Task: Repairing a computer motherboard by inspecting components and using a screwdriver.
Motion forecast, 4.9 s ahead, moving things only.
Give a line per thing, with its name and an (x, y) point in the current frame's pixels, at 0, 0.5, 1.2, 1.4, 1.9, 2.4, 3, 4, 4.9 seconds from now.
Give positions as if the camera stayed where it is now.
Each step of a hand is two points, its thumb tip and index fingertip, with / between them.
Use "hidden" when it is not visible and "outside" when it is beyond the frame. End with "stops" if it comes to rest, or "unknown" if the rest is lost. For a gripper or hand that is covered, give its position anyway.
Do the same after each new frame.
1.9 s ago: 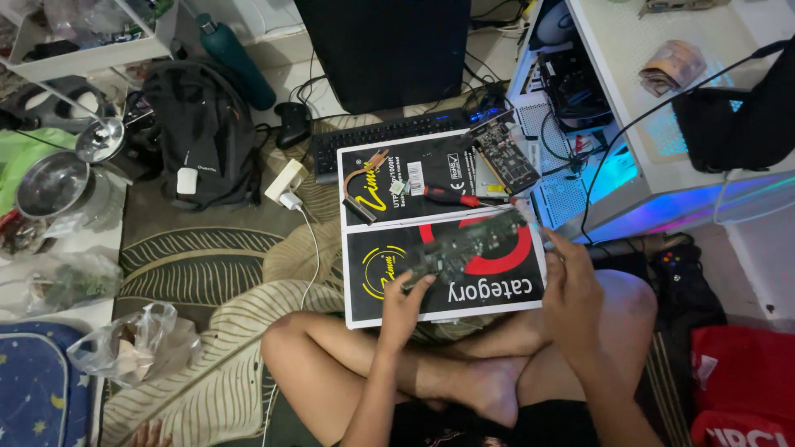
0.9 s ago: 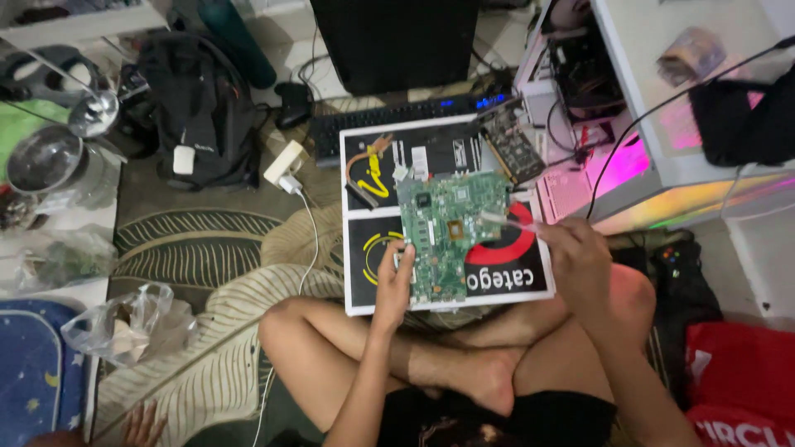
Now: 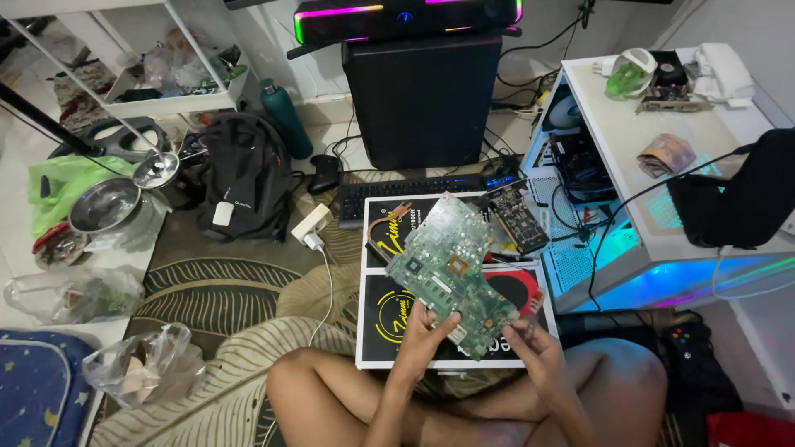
green laptop motherboard: (452, 273) (445, 290) (445, 301) stops
toothbrush: (524, 315) (531, 315) (515, 304) (516, 309) (520, 327) (517, 308) (498, 325) (474, 289) (460, 304)
left hand: (456, 321)/(447, 291) (423, 308)/(432, 294) (411, 291)/(406, 275) (411, 288)/(405, 277) (411, 287)/(403, 275) (412, 287)/(405, 275) (411, 287)/(405, 274) (417, 291)/(410, 276) (416, 290)/(410, 278)
right hand: (511, 336)/(505, 327) (514, 330)/(506, 326) (517, 331)/(518, 310) (532, 332)/(527, 314) (543, 351)/(524, 328) (547, 345)/(521, 322) (541, 343)/(520, 323) (496, 291)/(489, 293) (497, 302)/(479, 296)

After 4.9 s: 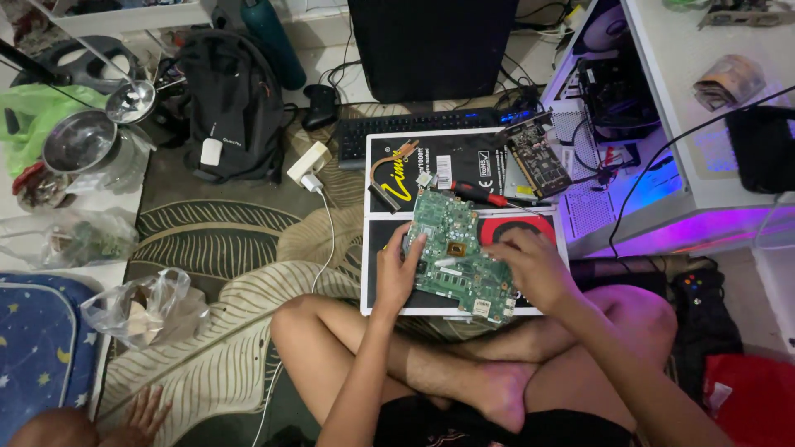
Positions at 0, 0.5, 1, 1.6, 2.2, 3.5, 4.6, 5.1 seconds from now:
toothbrush: (472, 257) (476, 257) (491, 240) (483, 254) (477, 265) (472, 274) (499, 228) (464, 282)
right hand: (512, 255)/(493, 248) (516, 253)/(495, 248) (521, 255)/(509, 246) (515, 263)/(498, 250) (512, 256)/(496, 253) (493, 258)/(503, 268) (523, 241)/(513, 235) (499, 269)/(485, 267)

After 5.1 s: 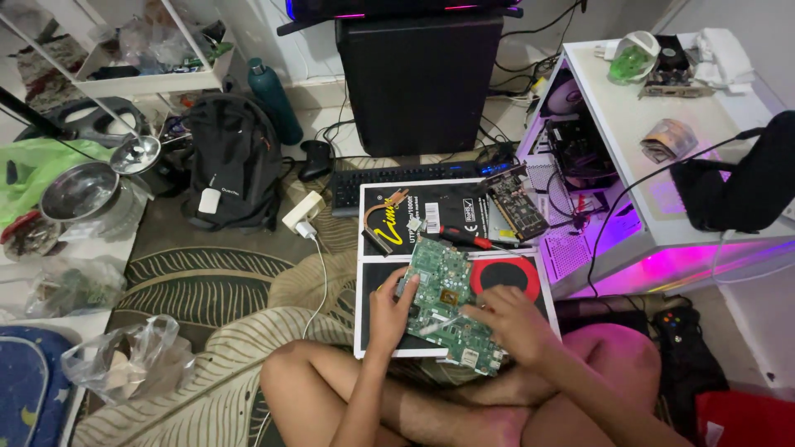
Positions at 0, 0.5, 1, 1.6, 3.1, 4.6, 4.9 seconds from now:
toothbrush: (455, 319) (489, 267) (472, 296) (465, 304) (460, 295) (470, 262) (482, 256)
left hand: (417, 283)/(415, 273) (418, 282)/(416, 273) (417, 283)/(415, 273) (417, 283)/(416, 273) (418, 282)/(416, 272) (403, 280)/(416, 273) (402, 279)/(416, 272)
right hand: (486, 304)/(473, 303) (523, 284)/(495, 274) (508, 297)/(485, 286) (490, 296)/(489, 304) (490, 298)/(474, 292) (482, 278)/(463, 275) (489, 276)/(474, 277)

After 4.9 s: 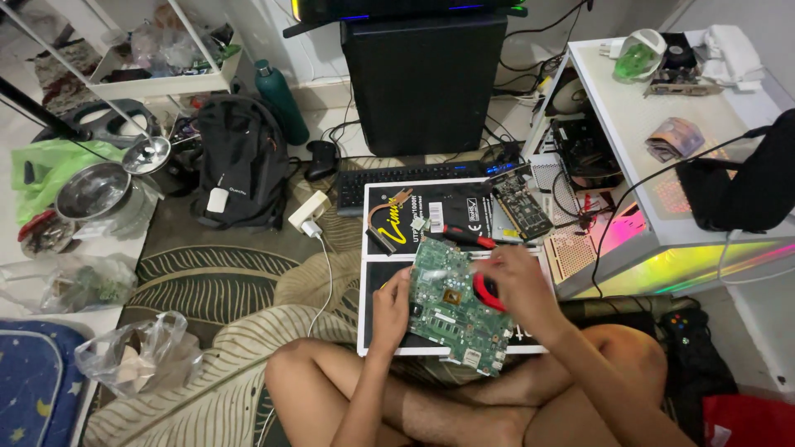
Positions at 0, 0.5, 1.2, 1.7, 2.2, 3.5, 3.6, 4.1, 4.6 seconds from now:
toothbrush: (484, 256) (465, 305) (462, 310) (476, 284) (467, 299) (480, 274) (465, 305) (487, 288) (490, 299)
right hand: (491, 276)/(477, 277) (498, 300)/(483, 297) (496, 300)/(483, 297) (510, 298)/(489, 284) (507, 299)/(481, 290) (514, 296)/(488, 286) (511, 309)/(481, 294) (519, 304)/(499, 288) (530, 313)/(506, 292)

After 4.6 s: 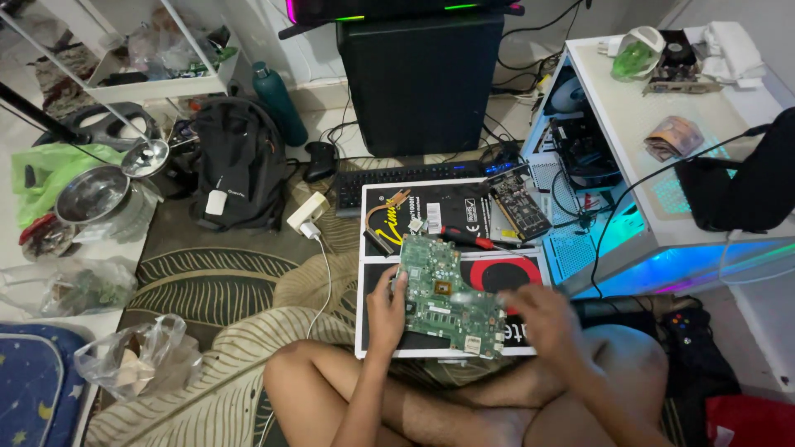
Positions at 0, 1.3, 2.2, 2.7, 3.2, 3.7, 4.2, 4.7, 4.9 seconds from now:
green laptop motherboard: (443, 297) (461, 271) (485, 281) (485, 295) stops
toothbrush: (487, 298) (512, 278) (556, 277) (523, 301) (512, 311) (519, 305) (496, 316) (484, 324) (495, 317)
left hand: (403, 278)/(405, 268) (441, 280)/(440, 272) (468, 316)/(459, 310) (456, 320)/(458, 309) (454, 321)/(459, 303) stops
right hand: (528, 311)/(504, 291) (524, 294)/(516, 281) (559, 299)/(557, 284) (531, 343)/(532, 309) (530, 347)/(526, 313) (534, 369)/(521, 328) (525, 372)/(507, 328) (506, 364)/(495, 329) (515, 361)/(506, 326)

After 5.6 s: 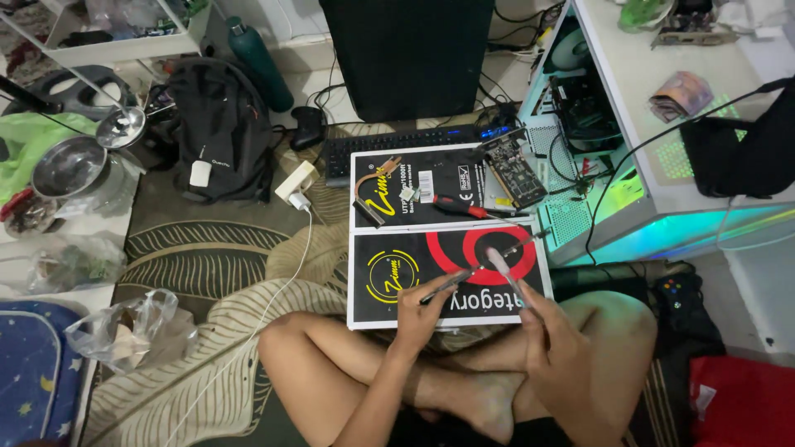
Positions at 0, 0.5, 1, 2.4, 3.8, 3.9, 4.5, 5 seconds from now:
green laptop motherboard: (479, 267) (475, 260) (458, 249) (456, 256) (450, 274) stops
toothbrush: (511, 279) (508, 264) (521, 250) (499, 266) (492, 270) (514, 248) stops
left hand: (452, 291)/(455, 275) (449, 286)/(449, 280) (442, 276)/(441, 290) (435, 269)/(428, 253) (437, 272)/(433, 245) (437, 272)/(433, 246) (434, 269)/(429, 243) (430, 269)/(426, 244)
right hand: (526, 320)/(523, 291) (520, 302)/(513, 270) (535, 285)/(534, 263) (539, 260)/(521, 255) (530, 262)/(508, 258) (544, 255)/(522, 250) (534, 262)/(520, 254) (541, 259)/(520, 252)

